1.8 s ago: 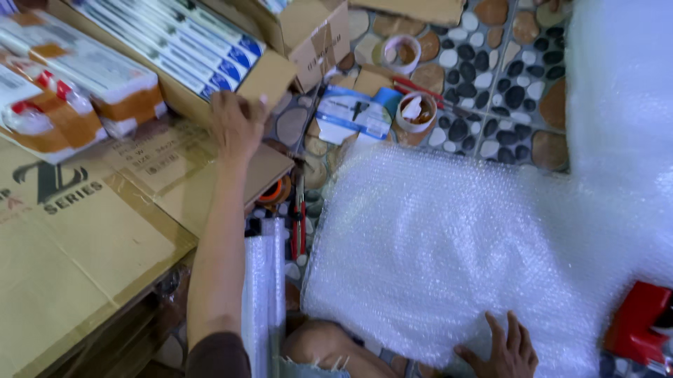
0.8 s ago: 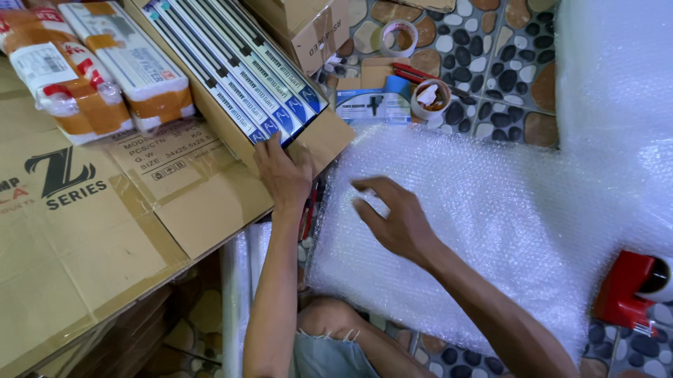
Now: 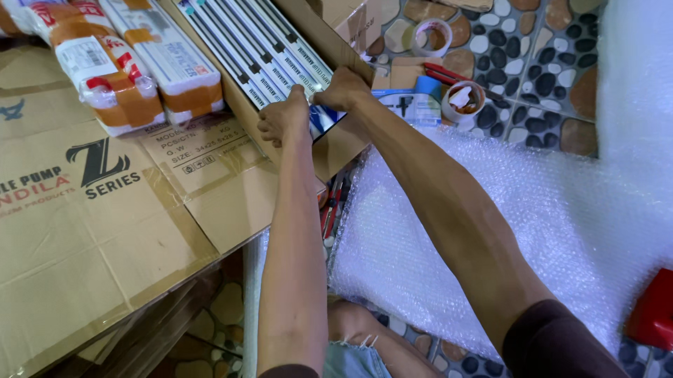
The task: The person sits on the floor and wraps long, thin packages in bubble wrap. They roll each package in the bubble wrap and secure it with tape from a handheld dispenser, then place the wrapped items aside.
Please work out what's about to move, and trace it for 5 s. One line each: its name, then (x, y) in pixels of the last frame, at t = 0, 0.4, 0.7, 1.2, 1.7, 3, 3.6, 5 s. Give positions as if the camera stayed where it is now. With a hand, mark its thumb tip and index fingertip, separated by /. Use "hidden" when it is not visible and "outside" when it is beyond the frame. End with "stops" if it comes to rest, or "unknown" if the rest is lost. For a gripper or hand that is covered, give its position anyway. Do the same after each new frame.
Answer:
open cardboard carton: (273, 68) (279, 77) stops
bunch of long blue-white packages: (263, 55) (266, 64) (265, 61) (260, 59) (258, 53) (268, 359) (252, 322) (230, 298)
left hand: (302, 93)/(268, 120) (295, 101)/(287, 120) (294, 99)/(260, 118) (278, 82)/(258, 125) (259, 98)/(259, 105) unknown
right hand: (302, 108)/(330, 91) (309, 116)/(325, 105) (305, 110)/(328, 95) (301, 103)/(332, 83) (331, 48)/(323, 75) (308, 333)/(299, 325) (374, 245)/(374, 244) (303, 99)/(339, 83)

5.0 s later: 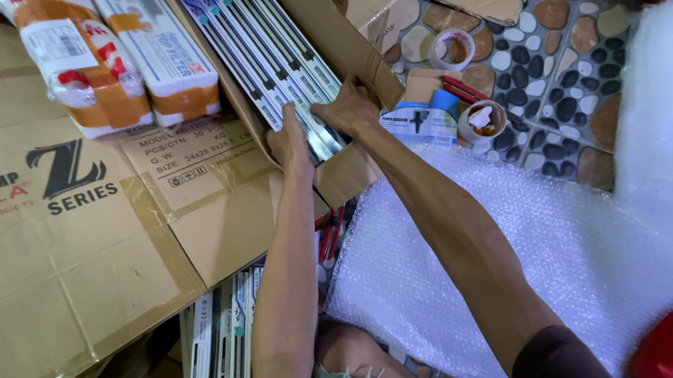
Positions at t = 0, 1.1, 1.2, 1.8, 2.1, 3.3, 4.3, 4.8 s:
bunch of long blue-white packages: (273, 68) (285, 76) (280, 68) (275, 78) (284, 81) outside outside outside
left hand: (295, 109)/(275, 138) (289, 109)/(297, 116) (286, 106)/(300, 113) (279, 91)/(295, 109) (281, 98)/(287, 99) unknown
right hand: (309, 109)/(348, 92) (312, 91)/(326, 90) (319, 72)/(324, 82) (281, 104)/(308, 111) (304, 96)/(305, 82) outside (515, 370)/(523, 341) outside

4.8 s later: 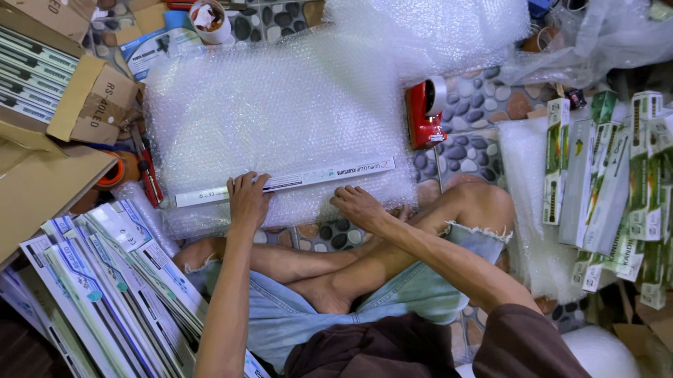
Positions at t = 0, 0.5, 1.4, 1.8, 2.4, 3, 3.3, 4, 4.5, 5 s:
long thin blue-white package: (286, 182) (284, 182) (284, 184) (285, 183) (285, 183) (281, 176) (281, 172) (288, 182) (279, 164) (262, 117)
bubble wrap sheet: (279, 131) (281, 133) (279, 130) (281, 128) (283, 123) (281, 116) (282, 112) (288, 126) (282, 118) (267, 106)
left hand: (276, 197)/(272, 177) (271, 198)/(268, 179) (286, 223)/(278, 195) (291, 222)/(279, 195) (290, 206)/(281, 196) (274, 168)/(256, 155) (231, 170)/(202, 173) (291, 190)/(264, 180) (283, 159)/(259, 162) (287, 140)/(264, 109)
right hand: (338, 216)/(335, 207) (333, 209)/(335, 206) (334, 204)/(336, 203) (332, 198)/(338, 199) (334, 184)/(339, 186) (354, 170)/(351, 152) (355, 169)/(353, 149) (359, 183)/(368, 160) (317, 187)/(318, 156) (288, 135)/(297, 101)

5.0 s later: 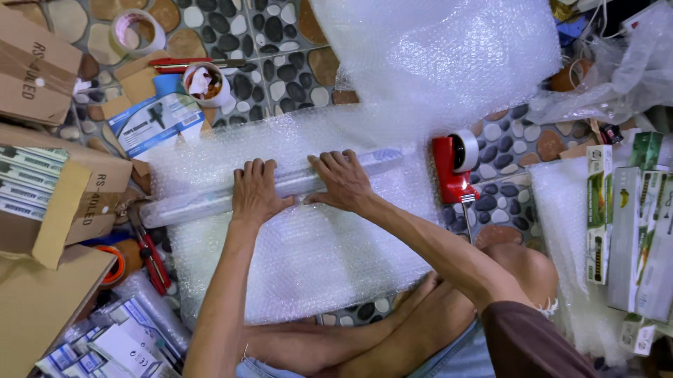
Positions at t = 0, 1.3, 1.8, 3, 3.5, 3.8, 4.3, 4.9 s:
long thin blue-white package: (276, 188) (321, 297) (275, 293) (296, 299) (289, 313) (290, 271) (277, 283) (361, 323)
bubble wrap sheet: (279, 168) (331, 288) (284, 284) (310, 295) (303, 305) (301, 266) (281, 282) (361, 323)
left hand: (303, 207)/(276, 177) (350, 355)/(332, 323) (320, 333)/(302, 311) (362, 372)/(341, 335) outside/(353, 349) (345, 336)/(320, 311) (341, 333)/(313, 314) outside
right hand: (305, 208)/(312, 170) (450, 197)/(468, 189) (474, 198)/(474, 202) (445, 377)/(450, 290) (405, 304)/(399, 265) (428, 345)/(424, 296) (405, 348)/(402, 314) outside

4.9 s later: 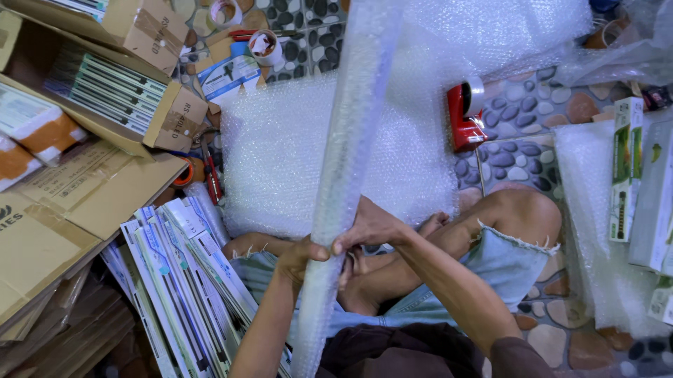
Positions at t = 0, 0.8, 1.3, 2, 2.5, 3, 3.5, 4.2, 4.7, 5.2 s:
long thin blue-white package: (340, 184) (334, 209) (333, 209) (378, 197) (341, 199) (341, 201) (340, 202) (484, 156) (525, 176) (525, 176)
bubble wrap sheet: (340, 184) (334, 209) (333, 209) (378, 197) (341, 199) (341, 201) (340, 202) (484, 156) (525, 176) (525, 176)
left hand: (337, 271)/(346, 258) (350, 239)/(332, 230) (348, 242)/(330, 232) (358, 275)/(343, 245) (339, 254)/(316, 236) (334, 252)/(316, 238) (332, 252)/(322, 249) (402, 268)/(383, 224) (356, 221)/(347, 193) (279, 317)/(250, 334)
right hand: (324, 257)/(320, 228) (481, 137)/(482, 138) (423, 155)/(427, 160) (401, 120)/(409, 132) (471, 132)/(478, 127) (475, 157)/(482, 157) (320, 235)/(337, 234) (462, 188)/(491, 164) (531, 234)/(543, 221) (371, 220)/(364, 206)

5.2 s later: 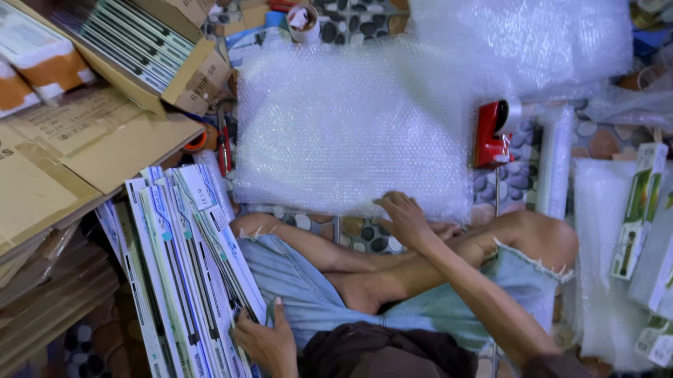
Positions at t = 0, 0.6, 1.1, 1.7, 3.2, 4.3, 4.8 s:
long thin blue-white package: hidden (282, 247) (345, 180) (352, 177) (345, 179) (349, 188) (353, 160)
left hand: (279, 304)/(246, 316) (291, 283)/(265, 276) (352, 189)/(354, 172) (358, 191)/(357, 174) (256, 186)/(258, 182) (354, 197)/(332, 182) (358, 165)/(337, 151)
right hand: (385, 220)/(380, 205) (376, 210)/(377, 208) (372, 214)/(376, 213) (373, 214)/(376, 213) (424, 192)/(426, 170) (417, 204)/(429, 185) (369, 171)/(390, 141)

